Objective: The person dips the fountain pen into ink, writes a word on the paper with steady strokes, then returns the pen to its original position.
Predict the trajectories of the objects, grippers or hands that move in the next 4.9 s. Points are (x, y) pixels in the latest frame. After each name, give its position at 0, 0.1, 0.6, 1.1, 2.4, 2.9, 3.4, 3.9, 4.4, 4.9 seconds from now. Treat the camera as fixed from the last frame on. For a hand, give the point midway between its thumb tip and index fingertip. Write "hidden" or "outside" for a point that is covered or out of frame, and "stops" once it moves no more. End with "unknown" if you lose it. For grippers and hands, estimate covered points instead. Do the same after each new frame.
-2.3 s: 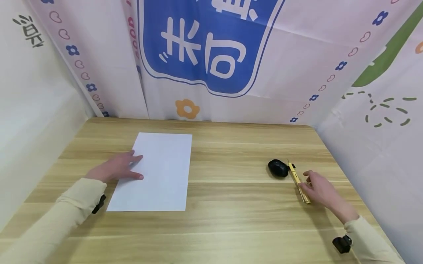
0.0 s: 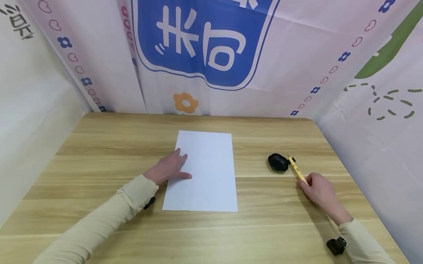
yellow fountain pen: (300, 174) (301, 174) (308, 169) (312, 167) (294, 155) (289, 151) (289, 150) (290, 151) (290, 153) (291, 156)
right hand: (296, 183) (297, 181) (306, 175) (309, 170) (291, 155) (283, 149) (279, 150) (275, 156) (274, 158) (273, 160)

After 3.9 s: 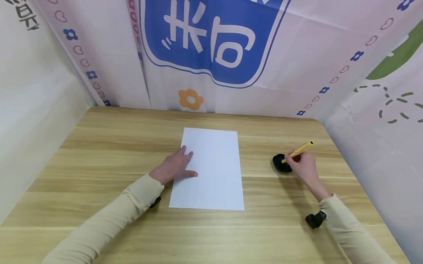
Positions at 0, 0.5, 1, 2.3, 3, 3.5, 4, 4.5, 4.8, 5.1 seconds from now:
yellow fountain pen: (297, 152) (298, 154) (298, 157) (301, 163) (261, 139) (214, 130) (206, 132) (204, 133) (205, 133) (208, 133)
right hand: (281, 156) (279, 159) (279, 160) (282, 161) (241, 138) (197, 132) (189, 134) stops

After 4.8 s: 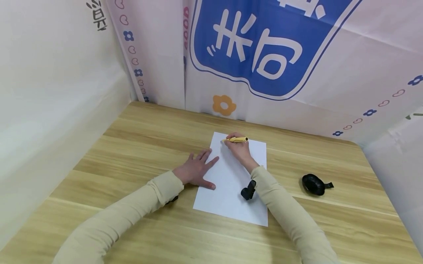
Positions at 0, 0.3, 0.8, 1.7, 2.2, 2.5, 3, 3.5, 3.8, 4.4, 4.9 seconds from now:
yellow fountain pen: (236, 139) (238, 140) (244, 141) (249, 143) (252, 143) (253, 144) (255, 144) (257, 145) (258, 145) (262, 146) (264, 147)
right hand: (220, 140) (221, 140) (227, 142) (231, 143) (234, 144) (235, 144) (237, 144) (239, 145) (240, 145) (243, 146) (246, 146)

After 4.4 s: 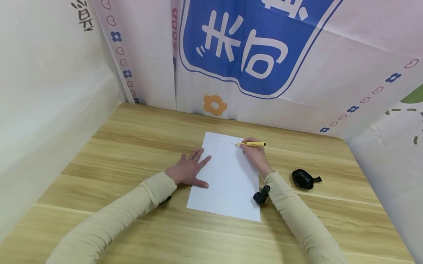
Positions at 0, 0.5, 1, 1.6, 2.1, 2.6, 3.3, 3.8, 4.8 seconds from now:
yellow fountain pen: (252, 144) (255, 145) (257, 146) (259, 146) (261, 147) (264, 148) (266, 148) (268, 149) (273, 150)
right hand: (235, 144) (237, 145) (239, 145) (241, 146) (244, 146) (246, 147) (247, 147) (250, 147) (255, 149)

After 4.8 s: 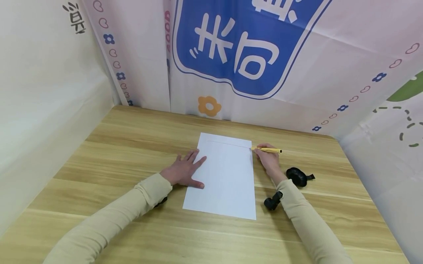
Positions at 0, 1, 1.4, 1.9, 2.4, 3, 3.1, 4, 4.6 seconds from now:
yellow fountain pen: (267, 150) (266, 146) (245, 137) (240, 137) (241, 140) (242, 144) (242, 145) (242, 151) (241, 155)
right hand: (249, 148) (247, 145) (229, 138) (224, 138) (225, 140) (224, 145) (224, 146) (223, 152) (222, 157)

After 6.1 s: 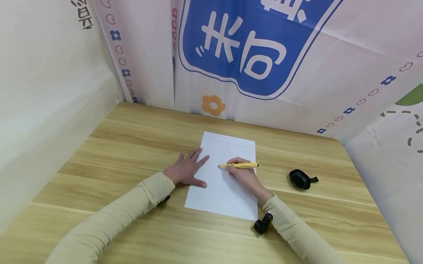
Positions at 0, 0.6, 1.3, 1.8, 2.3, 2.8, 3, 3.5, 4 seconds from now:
yellow fountain pen: (240, 166) (238, 168) (237, 170) (236, 172) (235, 174) (234, 175) (233, 177) stops
right hand: (221, 166) (219, 169) (218, 171) (217, 172) (215, 175) (214, 176) (213, 178) stops

